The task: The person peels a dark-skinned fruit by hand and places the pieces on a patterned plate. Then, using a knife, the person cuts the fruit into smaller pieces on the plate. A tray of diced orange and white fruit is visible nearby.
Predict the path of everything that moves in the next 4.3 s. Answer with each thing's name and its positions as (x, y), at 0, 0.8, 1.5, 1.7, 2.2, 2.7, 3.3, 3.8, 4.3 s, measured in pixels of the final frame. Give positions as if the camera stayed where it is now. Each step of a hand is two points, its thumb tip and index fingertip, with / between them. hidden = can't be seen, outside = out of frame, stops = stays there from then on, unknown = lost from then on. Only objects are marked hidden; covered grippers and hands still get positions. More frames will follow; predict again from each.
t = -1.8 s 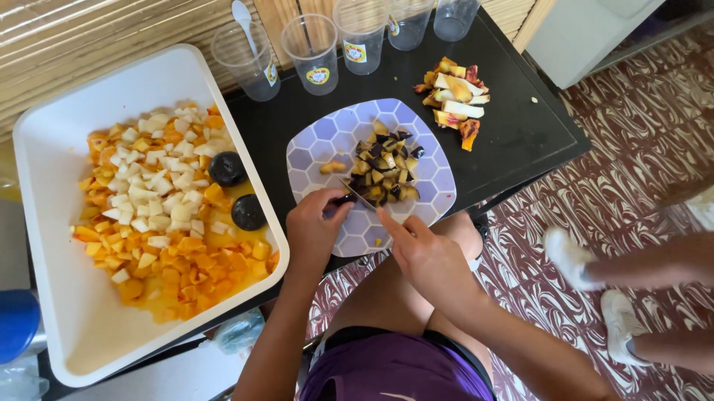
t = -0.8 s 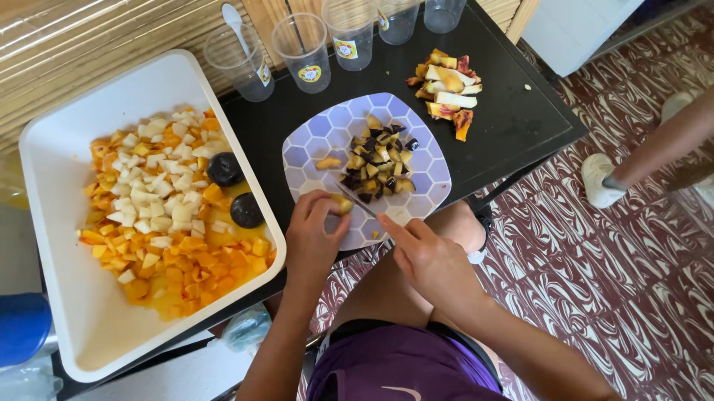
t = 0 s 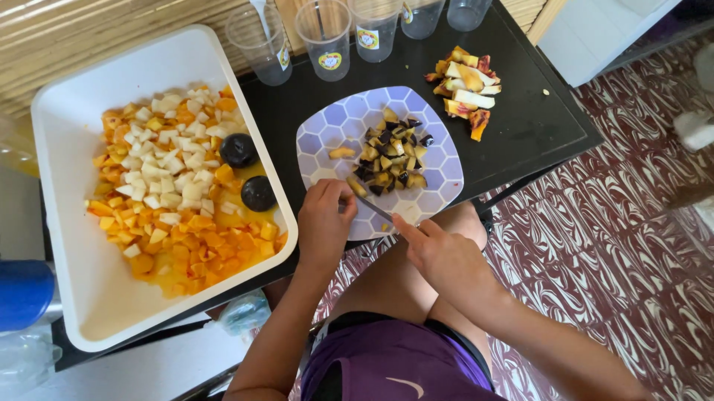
kitchen knife: (376, 208) (396, 197) (374, 196) (375, 203) (375, 199) (395, 184) (380, 180) (427, 144) (450, 103)
small plum wedge: (344, 202) (360, 193) (357, 194) (355, 191) (345, 193) hidden hidden hidden hidden
orange plum pit: (341, 153) (341, 153) (341, 153) (341, 153) (341, 153) (346, 153) (338, 148) (363, 143) (363, 146)
left hand: (349, 200)/(348, 199) (364, 206)/(356, 188) (365, 207)/(354, 198) (361, 203)/(356, 197) (352, 190)/(348, 183) (337, 169)/(346, 155) (343, 157)/(340, 145) (377, 143)/(372, 129) (359, 154)/(354, 143)
right hand: (412, 245)/(397, 219) (426, 236)/(416, 216) (409, 239)/(395, 214) (406, 236)/(389, 217) (409, 236)/(393, 214) (423, 225)/(411, 203) (411, 225)/(401, 202) (454, 189)/(446, 165) (464, 141)/(461, 113)

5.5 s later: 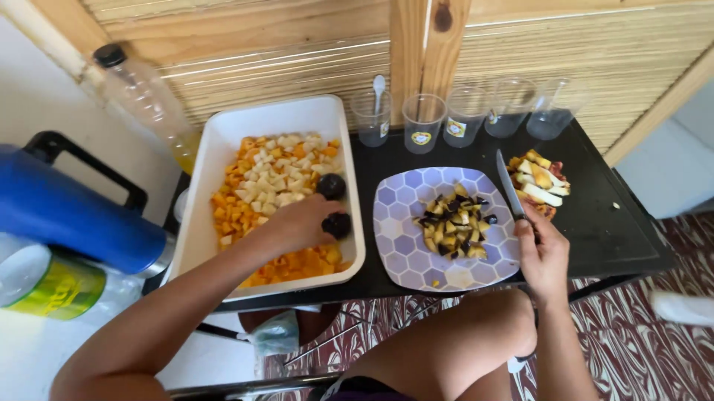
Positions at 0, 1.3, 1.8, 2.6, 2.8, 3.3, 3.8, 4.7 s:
kitchen knife: (511, 194) (440, 237) (453, 232) (442, 238) (430, 235) (418, 223) (419, 228) (435, 244)
dark plum: (336, 224) (413, 232) (416, 239) (410, 235) (411, 231) (409, 230) (410, 231) (411, 197)
left hand: (332, 239)/(342, 213) (423, 242)/(417, 215) (419, 252)/(428, 219) (420, 249)/(416, 218) (420, 243)/(412, 216) (417, 241)/(409, 217) (417, 241)/(409, 218) (401, 212)/(410, 196)
right hand: (525, 221)/(521, 203) (465, 289)/(455, 254) (473, 281)/(466, 254) (464, 285)/(455, 260) (453, 285)/(445, 249) (437, 260)/(425, 233) (439, 268)/(424, 238) (466, 288)/(456, 269)

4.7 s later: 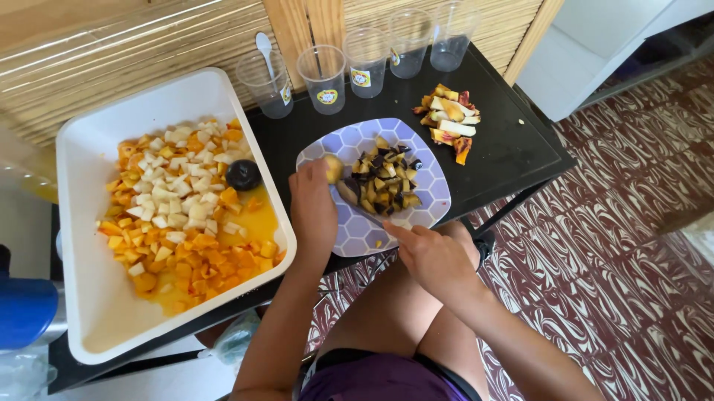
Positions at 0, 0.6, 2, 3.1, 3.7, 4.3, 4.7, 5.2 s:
kitchen knife: (364, 212) (377, 211) (371, 204) (341, 198) (350, 205) (384, 226) (393, 215) (374, 204)
dark-skinned plum half: (348, 190) (350, 216) (347, 203) stops
left hand: (323, 188)/(326, 169) (353, 223)/(354, 212) (353, 213)/(344, 198) (354, 217)/(345, 206) (353, 216)/(343, 209) (344, 222)/(351, 187) (355, 216)/(349, 194) (362, 222)/(345, 198)
right hand: (402, 247)/(390, 230) (412, 235)/(397, 226) (412, 249)/(392, 217) (375, 232)/(356, 211) (390, 238)/(369, 218) (428, 260)/(408, 234) (439, 243)/(421, 230) (407, 247)/(391, 223)

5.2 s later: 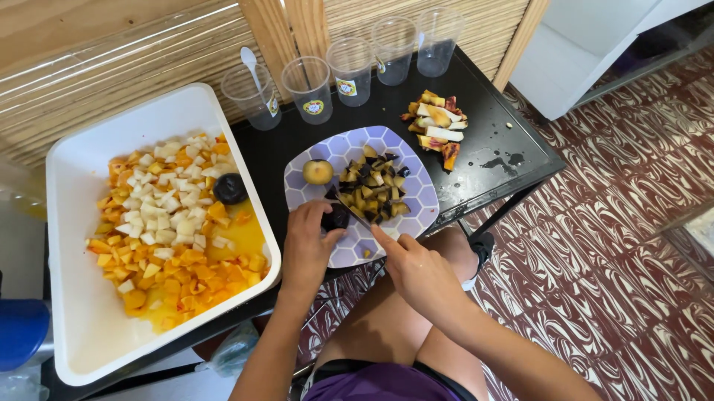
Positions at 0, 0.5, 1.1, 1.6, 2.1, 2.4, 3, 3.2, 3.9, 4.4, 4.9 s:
kitchen knife: (358, 216) (339, 213) (344, 218) (331, 213) (333, 212) (336, 213) (345, 238) (335, 221) (350, 214) (344, 223) (338, 216)
dark plum: (318, 172) (318, 172) (318, 172) (318, 172) (318, 172) (318, 172) (318, 172) (333, 159) (332, 208) (338, 226) (337, 222)
left hand: (349, 234)/(330, 211) (344, 226)/(334, 214) (338, 220)/(331, 209) (338, 223)/(325, 215) (333, 220)/(328, 213) (329, 216)/(326, 209) (326, 191)/(322, 177) (324, 160)/(325, 146) (344, 216)/(321, 192) (347, 240)/(330, 223) (343, 233)/(330, 222)
right hand: (392, 259)/(376, 235) (372, 253)/(354, 226) (376, 254)/(359, 231) (366, 246)/(345, 223) (363, 242)/(344, 217) (368, 240)/(349, 217) (383, 265)/(367, 245) (364, 247)/(347, 228) (379, 242)/(362, 222) (379, 267)/(363, 241) (368, 251)/(353, 232)

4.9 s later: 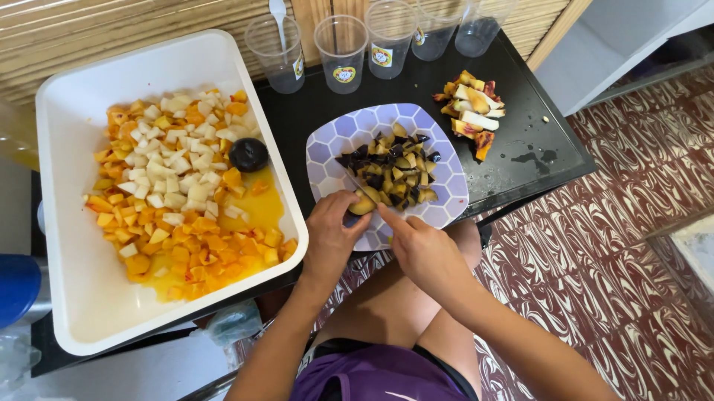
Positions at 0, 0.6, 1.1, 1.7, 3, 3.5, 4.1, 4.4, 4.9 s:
kitchen knife: (368, 196) (378, 210) (425, 222) (397, 223) (358, 195) (408, 219) (390, 210) (384, 210) (360, 184)
dark plum: (361, 202) (342, 170) (341, 152) stops
thick plum slice: hidden (370, 189) (373, 196) (365, 198) (361, 193) (365, 198) (366, 209) (366, 204) (354, 204)
left hand: (372, 214)/(360, 201) (348, 181)/(338, 166) (358, 203)/(373, 187) (360, 214)/(363, 204) (363, 207)/(360, 202) (343, 209)/(364, 185) (367, 224)/(363, 200) (373, 221)/(366, 204) (363, 204)/(362, 201)
right hand: (397, 236)/(382, 214) (415, 253)/(398, 228) (470, 261)/(442, 230) (441, 262)/(421, 241) (391, 238)/(374, 204) (456, 264)/(434, 231) (422, 256)/(408, 222) (416, 256)/(403, 224) (391, 218)/(374, 193)

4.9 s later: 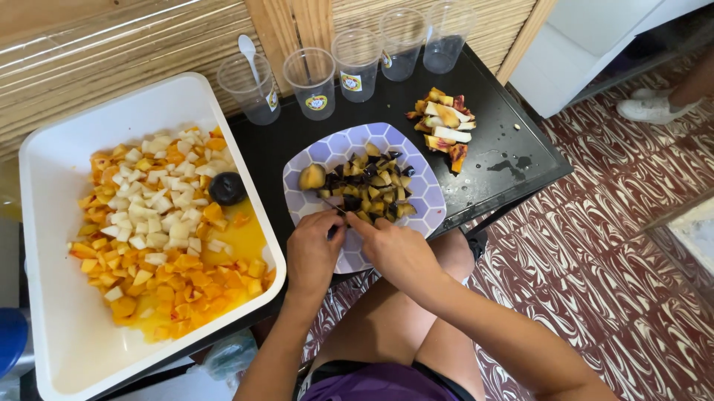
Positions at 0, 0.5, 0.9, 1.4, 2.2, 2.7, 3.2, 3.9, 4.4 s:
kitchen knife: (338, 208) (363, 225) (358, 225) (370, 227) (356, 224) (354, 241) (367, 224) (353, 224) (351, 231)
dark plum: (312, 176) (312, 176) (312, 176) (312, 176) (312, 176) (325, 190) (339, 206) (340, 229) (337, 222)
left hand: (344, 228)/(342, 224) (333, 225)/(334, 221) (354, 231)/(347, 226) (343, 233)/(335, 223) (334, 222)/(333, 216) (323, 184)/(323, 164) (354, 214)/(325, 184) (355, 241)/(340, 225) (347, 237)/(338, 224)
right hand: (371, 239)/(353, 216) (400, 263)/(385, 240) (393, 262)/(377, 237) (411, 266)/(391, 241) (402, 260)/(384, 238) (398, 266)/(378, 252) (402, 253)/(381, 234) (393, 269)/(373, 242) (384, 261)/(368, 242)

